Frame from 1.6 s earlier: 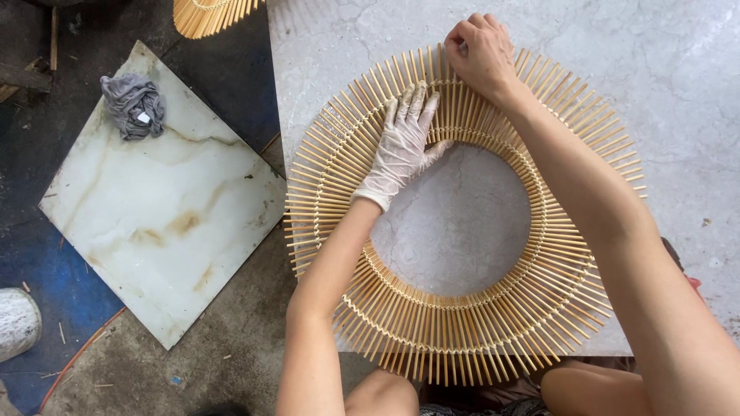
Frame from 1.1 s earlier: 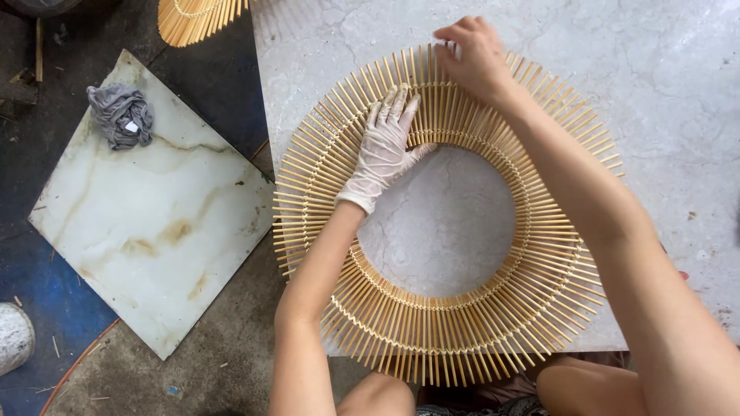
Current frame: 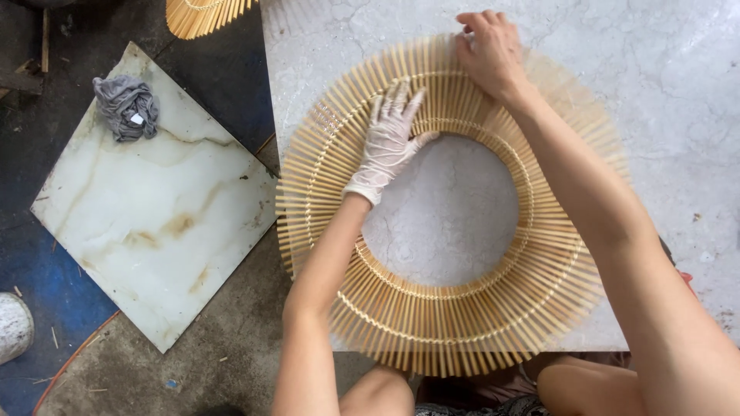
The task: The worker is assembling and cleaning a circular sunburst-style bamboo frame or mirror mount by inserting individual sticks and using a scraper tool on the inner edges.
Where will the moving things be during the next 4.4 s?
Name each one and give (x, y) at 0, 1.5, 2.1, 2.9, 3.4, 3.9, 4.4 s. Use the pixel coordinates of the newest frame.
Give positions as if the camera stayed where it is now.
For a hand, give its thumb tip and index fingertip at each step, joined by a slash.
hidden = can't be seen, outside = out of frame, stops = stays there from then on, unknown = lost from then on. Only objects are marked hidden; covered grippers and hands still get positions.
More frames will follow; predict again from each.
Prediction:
round bamboo sunburst frame: (442, 209) (439, 219) (439, 219) (443, 218) (444, 217) (445, 230) (447, 228)
left hand: (438, 137)/(419, 85) (434, 145)/(419, 93) (423, 146)/(391, 96) (445, 146)/(424, 88) (442, 145)/(423, 92) (426, 158)/(395, 104) (428, 155)/(398, 104)
right hand: (466, 37)/(463, 26) (427, 46)/(422, 44) (446, 37)/(442, 28) (444, 42)/(438, 34) (440, 44)/(434, 35) (398, 63)/(391, 60) (404, 58)/(397, 57)

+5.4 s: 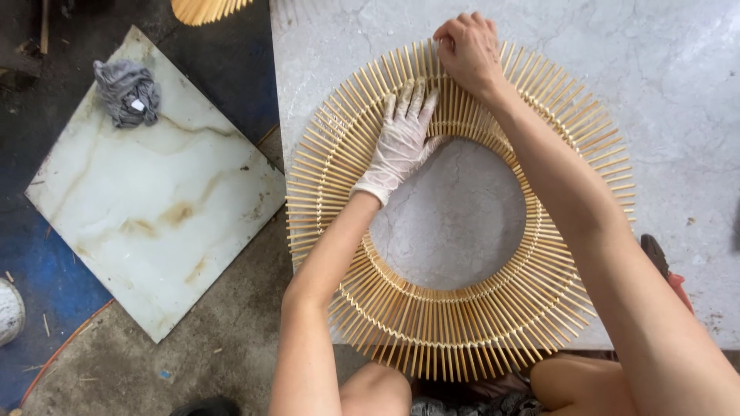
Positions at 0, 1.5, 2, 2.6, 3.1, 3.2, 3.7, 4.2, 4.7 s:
left hand: (444, 139)/(431, 89) (449, 133)/(433, 83) (441, 141)/(413, 82) (438, 137)/(413, 85) (434, 139)/(413, 88) (431, 139)/(413, 89) (441, 139)/(426, 88) stops
right hand: (447, 42)/(440, 41) (472, 36)/(467, 25) (417, 47)/(411, 42) (424, 42)/(415, 40) (411, 42)/(410, 40) (413, 41)/(410, 40) (435, 37)/(428, 35) (448, 36)/(443, 35) (450, 37)/(445, 33)

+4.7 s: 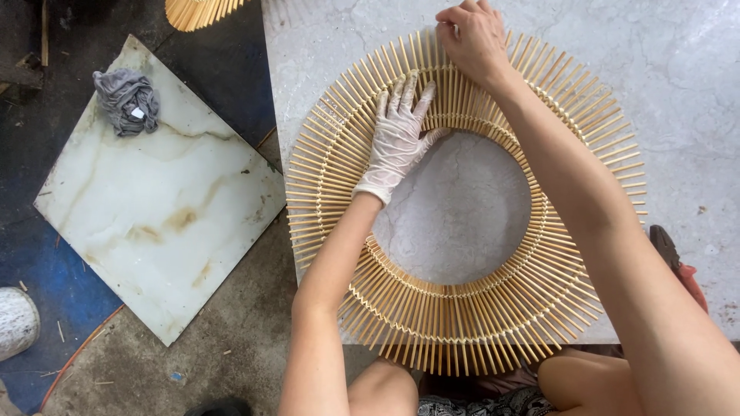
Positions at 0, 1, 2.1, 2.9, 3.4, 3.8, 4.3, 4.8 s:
left hand: (446, 132)/(428, 80) (443, 131)/(427, 82) (444, 137)/(421, 75) (454, 135)/(443, 77) (460, 134)/(452, 78) (466, 129)/(462, 73) (472, 132)/(469, 75) (472, 130)/(471, 74)
right hand: (448, 25)/(442, 22) (438, 27)/(433, 25) (463, 11)/(459, 6) (464, 27)/(457, 20) (480, 26)/(476, 17) (499, 19)/(491, 15) (500, 26)/(499, 25) (513, 28)/(510, 24)

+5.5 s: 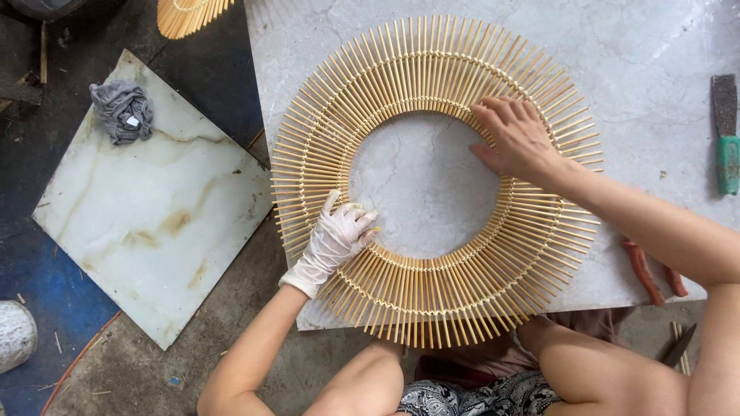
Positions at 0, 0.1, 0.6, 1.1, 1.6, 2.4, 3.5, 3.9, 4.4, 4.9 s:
round bamboo sunburst frame: (425, 185) (423, 186) (432, 190) (432, 196) (432, 199) (434, 197) stops
left hand: (376, 232)/(375, 211) (374, 235)/(373, 215) (405, 165)/(386, 121) (420, 130)/(385, 77) (416, 131)/(385, 79) (418, 133)/(385, 78) (414, 129)/(382, 84) (411, 130)/(383, 84) stops
right hand: (476, 145)/(477, 102) (479, 144)/(471, 106) (429, 78)/(429, 63) (389, 40)/(385, 37) (395, 37)/(395, 39) (386, 42)/(383, 38) (382, 49)/(377, 46) (376, 48)/(371, 48) (386, 45)/(377, 47) (406, 33)/(396, 32)

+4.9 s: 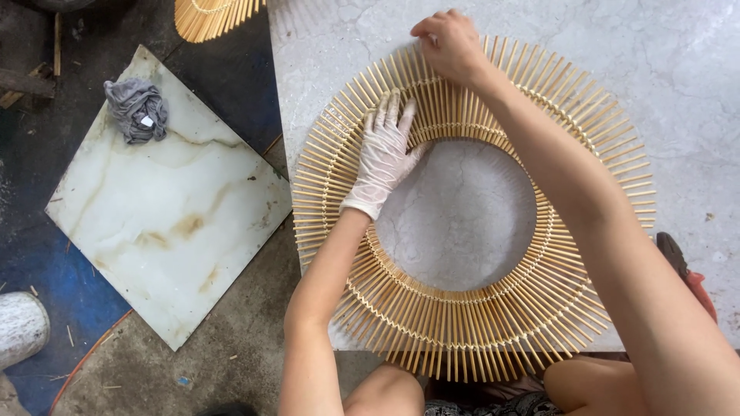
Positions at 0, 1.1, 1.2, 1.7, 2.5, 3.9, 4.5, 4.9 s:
round bamboo sunburst frame: (457, 214) (452, 208) (453, 206) (451, 197) (451, 216) (354, 184) (362, 145) (376, 134)
left hand: (428, 145)/(408, 95) (459, 136)/(443, 78) (459, 135)/(445, 78) (453, 136)/(456, 122) (434, 87)/(463, 92) (209, 226)/(263, 155) (249, 225)/(286, 152) (272, 229)/(302, 153)
right hand: (428, 35)/(417, 33) (464, 30)/(459, 23) (465, 28)/(460, 24) (584, 41)/(584, 34) (737, 130)/outside (648, 227)/(683, 194) outside outside

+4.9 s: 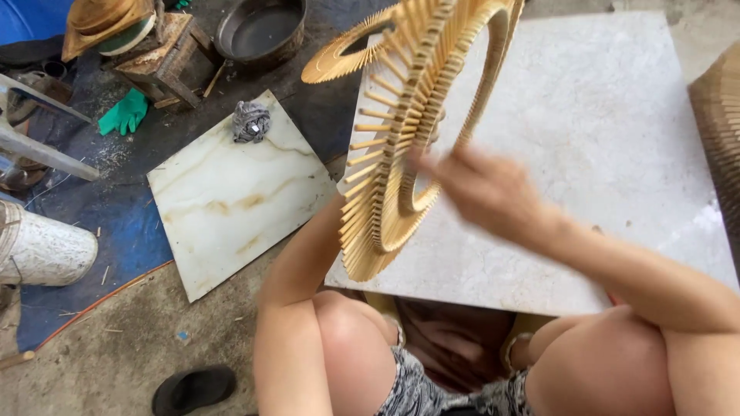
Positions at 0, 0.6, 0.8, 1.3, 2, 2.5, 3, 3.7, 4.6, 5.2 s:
round bamboo sunburst frame: (430, 121) (428, 120) (421, 139) (426, 170) (437, 171) (440, 174) (439, 176) (440, 175) (400, 136) (378, 132)
green-handled metal scraper: (425, 171) (413, 188) (437, 231) (644, 205) (633, 205) (633, 205) (633, 205) (644, 232) (438, 163) (456, 105)
left hand: (372, 144)/(391, 132) (431, 90)/(442, 78) (443, 101)/(452, 88) (474, 196)/(470, 185) (468, 227)/(466, 207) (471, 230)/(470, 211) (472, 231)/(469, 212) (453, 197)/(454, 216) (415, 90)/(430, 100) (389, 85)/(406, 86)
right hand: (444, 158)/(420, 139) (417, 201)/(408, 197) (453, 227)/(434, 226) (634, 210)/(648, 196) (517, 266)/(508, 279) (523, 269)/(515, 284) (533, 265)/(523, 276) (648, 271)/(662, 262) (452, 181)/(452, 172) (457, 124)/(450, 110)

